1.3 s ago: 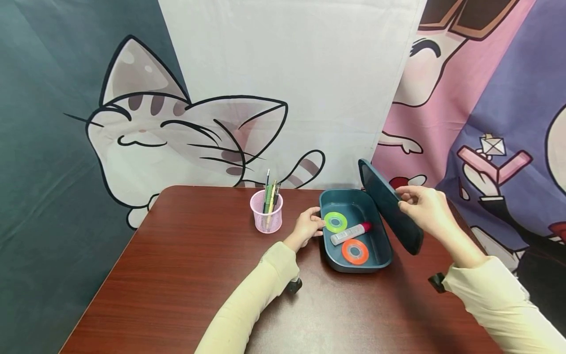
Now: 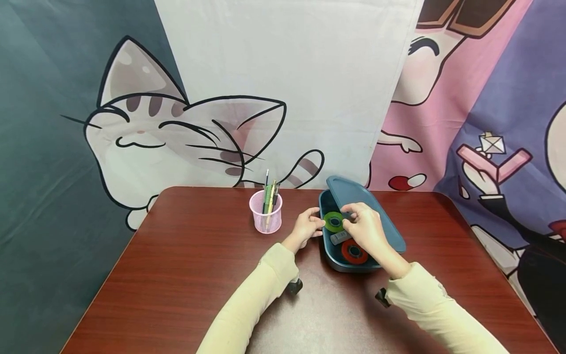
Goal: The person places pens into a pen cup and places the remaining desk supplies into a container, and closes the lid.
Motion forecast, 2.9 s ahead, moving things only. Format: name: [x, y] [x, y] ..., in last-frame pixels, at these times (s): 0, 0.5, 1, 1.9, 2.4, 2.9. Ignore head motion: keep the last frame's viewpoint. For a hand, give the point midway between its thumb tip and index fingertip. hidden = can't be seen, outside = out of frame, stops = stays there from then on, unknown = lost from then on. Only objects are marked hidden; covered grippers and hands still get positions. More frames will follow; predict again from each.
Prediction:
dark teal container lid: [367, 207] [362, 216] [358, 220] [358, 223] stops
right hand: [343, 216] [331, 224] [327, 231] [324, 235] [321, 237] [347, 226]

